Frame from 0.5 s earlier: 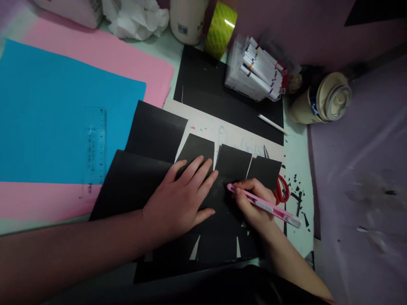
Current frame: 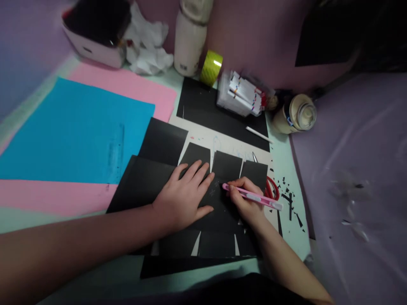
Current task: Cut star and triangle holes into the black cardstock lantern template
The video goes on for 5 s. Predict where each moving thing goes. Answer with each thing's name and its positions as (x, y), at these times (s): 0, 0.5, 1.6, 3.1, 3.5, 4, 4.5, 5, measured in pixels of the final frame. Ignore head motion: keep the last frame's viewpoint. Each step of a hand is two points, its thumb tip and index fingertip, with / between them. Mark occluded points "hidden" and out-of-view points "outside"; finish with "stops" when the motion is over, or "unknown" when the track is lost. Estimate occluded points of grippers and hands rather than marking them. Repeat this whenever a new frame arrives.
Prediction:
pink craft knife: (251, 196) (255, 191) (248, 195) (244, 195) (241, 199) (240, 198) (241, 199) (244, 199)
left hand: (212, 205)/(214, 175) (213, 206)/(214, 176) (216, 209)/(210, 177) stops
right hand: (230, 187)/(229, 189) (237, 183)/(236, 184) (230, 188)/(229, 192) (225, 188)/(227, 193) stops

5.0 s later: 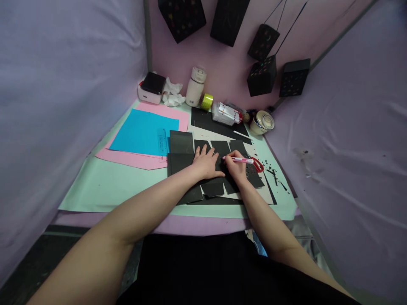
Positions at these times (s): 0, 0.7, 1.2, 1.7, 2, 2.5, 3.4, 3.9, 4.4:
pink craft knife: (238, 159) (237, 159) (238, 160) (237, 160) (238, 159) (237, 159) (237, 160) (245, 156) (245, 150)
right hand: (228, 157)/(228, 160) (227, 157)/(227, 160) (227, 157)/(228, 160) (227, 158)/(228, 161) (227, 158)/(228, 161) (227, 157)/(227, 160) (227, 157)/(227, 160) (232, 149)/(234, 151) (233, 152)/(232, 152)

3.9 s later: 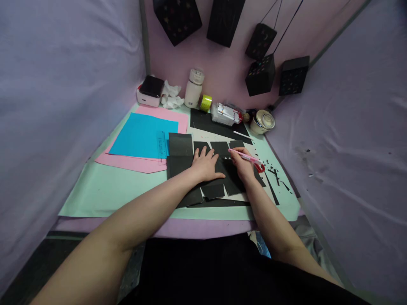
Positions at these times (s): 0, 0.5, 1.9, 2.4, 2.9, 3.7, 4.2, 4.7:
pink craft knife: (245, 157) (244, 151) (239, 151) stops

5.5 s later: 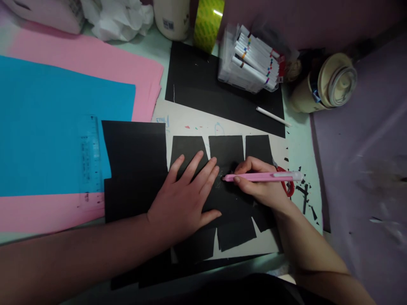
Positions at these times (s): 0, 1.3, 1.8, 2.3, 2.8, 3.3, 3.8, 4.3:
pink craft knife: (262, 177) (272, 173) (284, 189) (258, 195) (257, 200) (256, 202) (252, 212) (251, 214)
left hand: (220, 210)/(218, 169) (222, 210)/(219, 170) (220, 211)/(225, 182) (220, 212)/(221, 185) stops
right hand: (233, 178)/(240, 180) (246, 169)/(251, 172) (254, 181)/(255, 174) (233, 179)/(237, 179) (234, 183)/(235, 188) (233, 183)/(233, 188) (224, 183)/(226, 187) (225, 184)/(227, 190)

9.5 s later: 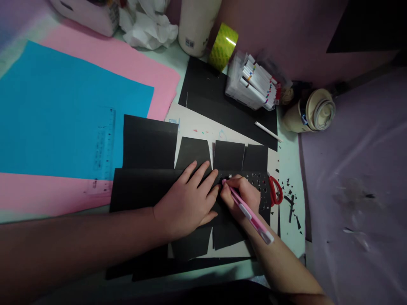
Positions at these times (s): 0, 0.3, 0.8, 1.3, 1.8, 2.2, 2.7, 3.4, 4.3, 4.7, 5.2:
pink craft knife: (248, 211) (247, 212) (246, 212) (248, 214) (247, 213) (258, 205) (256, 201) (252, 200) (254, 197) stops
right hand: (224, 184)/(225, 189) (224, 184)/(225, 189) (224, 185)/(225, 190) (225, 185)/(225, 191) (225, 185)/(226, 192) (233, 182)/(237, 182) (233, 185)/(231, 186) (228, 186)/(225, 183) stops

